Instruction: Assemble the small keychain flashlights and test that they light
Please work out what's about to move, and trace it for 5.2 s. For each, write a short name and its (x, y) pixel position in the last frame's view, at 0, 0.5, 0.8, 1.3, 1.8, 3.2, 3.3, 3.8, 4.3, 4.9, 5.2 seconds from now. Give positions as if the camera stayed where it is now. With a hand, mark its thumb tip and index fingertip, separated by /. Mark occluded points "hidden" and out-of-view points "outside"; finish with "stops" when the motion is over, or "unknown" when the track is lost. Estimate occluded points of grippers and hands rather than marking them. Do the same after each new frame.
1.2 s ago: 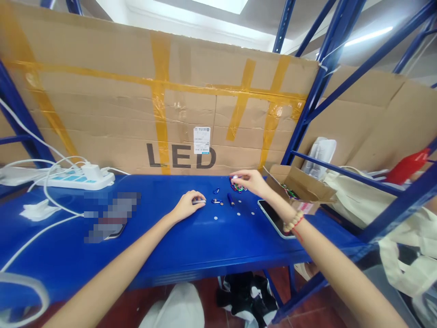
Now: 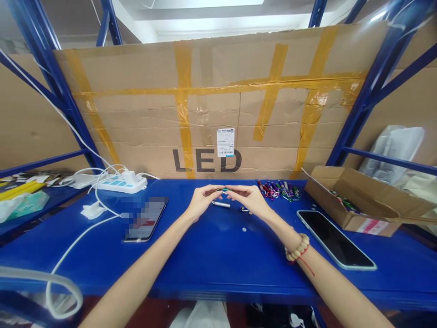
green keychain flashlight: (225, 190) (226, 189) (225, 192) (227, 190) (228, 197) (226, 197) (226, 196) (309, 165) hidden hidden hidden
left hand: (223, 191)/(224, 186) (222, 189)/(224, 185) (227, 195)/(226, 191) (224, 188)/(228, 190) (224, 192)/(225, 188) (227, 195)/(227, 192) (227, 195)/(226, 191) (233, 200)/(233, 194) (223, 192)/(224, 187) (226, 207)/(228, 204) (225, 202)/(227, 201)
right hand: (228, 193)/(224, 186) (230, 189)/(228, 187) (228, 191)/(228, 191) (226, 194)/(228, 192) (228, 195)/(224, 193) (226, 198)/(228, 202) (227, 197)/(227, 201) (304, 167)/(300, 168) (234, 193)/(231, 186) (234, 190)/(237, 187) (236, 188)/(233, 186)

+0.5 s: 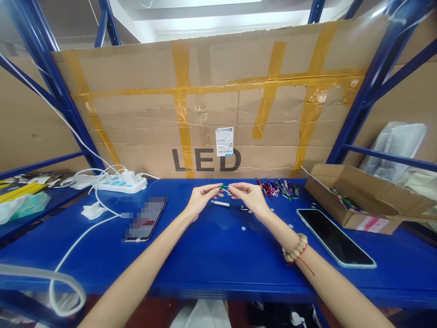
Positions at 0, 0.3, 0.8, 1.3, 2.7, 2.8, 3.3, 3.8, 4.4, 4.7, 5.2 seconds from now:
silver flashlight tube: (221, 203) (221, 203) (221, 203) (221, 203) (221, 203) (221, 203) (221, 203) (221, 203) (223, 205) (223, 200) (218, 195)
green keychain flashlight: (225, 188) (224, 191) (226, 189) (227, 196) (225, 196) (225, 195) (308, 163) hidden hidden hidden hidden
left hand: (221, 189)/(223, 184) (225, 194)/(225, 191) (222, 187)/(227, 189) (223, 191)/(224, 187) (226, 194)/(226, 191) (226, 194)/(225, 190) (232, 199)/(232, 193) (222, 191)/(223, 186) (225, 207)/(227, 204) (224, 201)/(226, 200) (224, 197)/(223, 191)
right hand: (229, 188)/(227, 186) (226, 190)/(227, 190) (225, 194)/(227, 191) (227, 194)/(223, 192) (225, 198)/(227, 201) (226, 196)/(226, 200) (303, 165)/(299, 166) (232, 192)/(230, 186) (233, 189)/(236, 187) (235, 187)/(232, 185) (233, 210)/(231, 208)

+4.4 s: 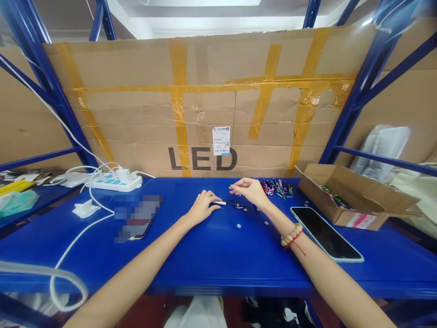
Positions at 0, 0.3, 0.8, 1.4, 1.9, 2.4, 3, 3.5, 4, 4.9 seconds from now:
silver flashlight tube: (219, 203) (218, 198) (214, 192) (216, 198) (216, 200) (215, 199) (212, 194) (214, 199) (217, 198) (222, 200)
small metal flashlight insert: (239, 207) (239, 207) (239, 207) (230, 203) (222, 195) (221, 195) hidden hidden hidden hidden
left hand: (221, 205)/(223, 202) (220, 199)/(222, 198) (220, 195)/(219, 190) (222, 200)/(223, 198) (225, 201)/(228, 198) (223, 199)/(226, 197) (215, 196)/(218, 196) (220, 202)/(214, 204) (222, 199)/(223, 206) (225, 201)/(228, 206)
right hand: (229, 187)/(232, 185) (231, 185)/(228, 183) (229, 208)/(227, 207) (230, 204)/(228, 203) (222, 196)/(222, 196) (222, 196)/(221, 197) (228, 205)/(227, 204) (224, 194)/(224, 192) (222, 195)/(222, 195) (225, 197)/(231, 209)

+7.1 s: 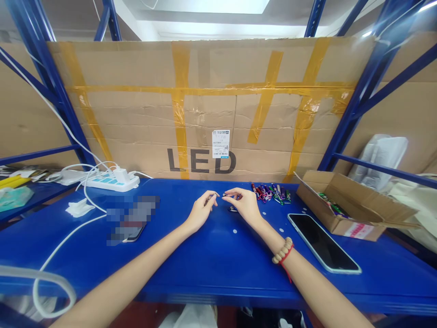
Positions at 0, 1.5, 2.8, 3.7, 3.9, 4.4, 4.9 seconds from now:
silver flashlight tube: (211, 197) (217, 209) (217, 199) (213, 197) (209, 195) (211, 198) (211, 201)
left hand: (217, 195)/(220, 197) (220, 209)/(224, 215) (223, 200)/(224, 199) (217, 193)/(220, 197) (214, 189)/(214, 198) (222, 197)/(214, 202) (219, 201)/(213, 204)
right hand: (223, 195)/(224, 193) (223, 207)/(229, 218) (226, 197)/(223, 194) (233, 213)/(232, 207) (230, 210)/(232, 210) (220, 203)/(219, 204) (219, 214)/(226, 221)

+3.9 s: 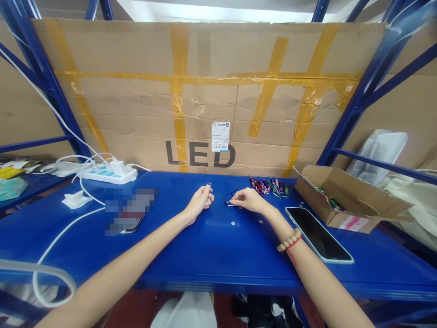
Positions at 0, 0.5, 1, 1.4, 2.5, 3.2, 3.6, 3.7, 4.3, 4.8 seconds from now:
blue flashlight tube: hidden (227, 200) (223, 203) (225, 200) (224, 192) (225, 192) (223, 196) stops
left hand: (212, 182)/(213, 191) (221, 190)/(213, 195) (218, 194)/(211, 197) (218, 191)/(210, 195) (215, 196)/(213, 198) (214, 188)/(210, 192) (217, 191)/(211, 195) stops
right hand: (229, 203)/(231, 203) (219, 195)/(218, 196) (217, 207)/(224, 213) (218, 201)/(224, 210) (219, 194)/(220, 199) (222, 194)/(219, 195) (219, 199)/(214, 196) (219, 200)/(213, 195) (219, 202)/(225, 208) (219, 200)/(222, 207)

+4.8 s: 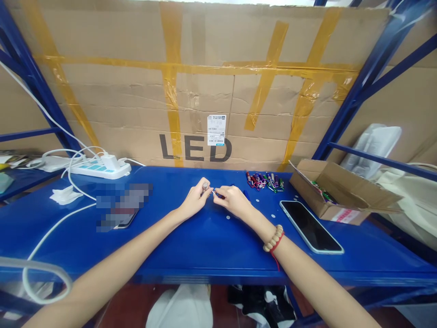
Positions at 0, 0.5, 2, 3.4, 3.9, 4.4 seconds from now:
silver flashlight tube: (206, 189) (208, 189) (206, 199) (206, 192) (202, 187) (203, 186)
blue flashlight tube: (218, 193) (223, 187) (215, 203) (215, 203) hidden hidden
left hand: (213, 187)/(207, 190) (215, 190)/(210, 191) (209, 199)/(203, 208) (211, 190)/(204, 202) (211, 184)/(208, 195) (211, 185)/(205, 194)
right hand: (214, 195)/(218, 201) (216, 187)/(217, 195) (210, 196)/(212, 198) (212, 193)/(215, 197) (212, 202)/(213, 203) (210, 195)/(210, 190)

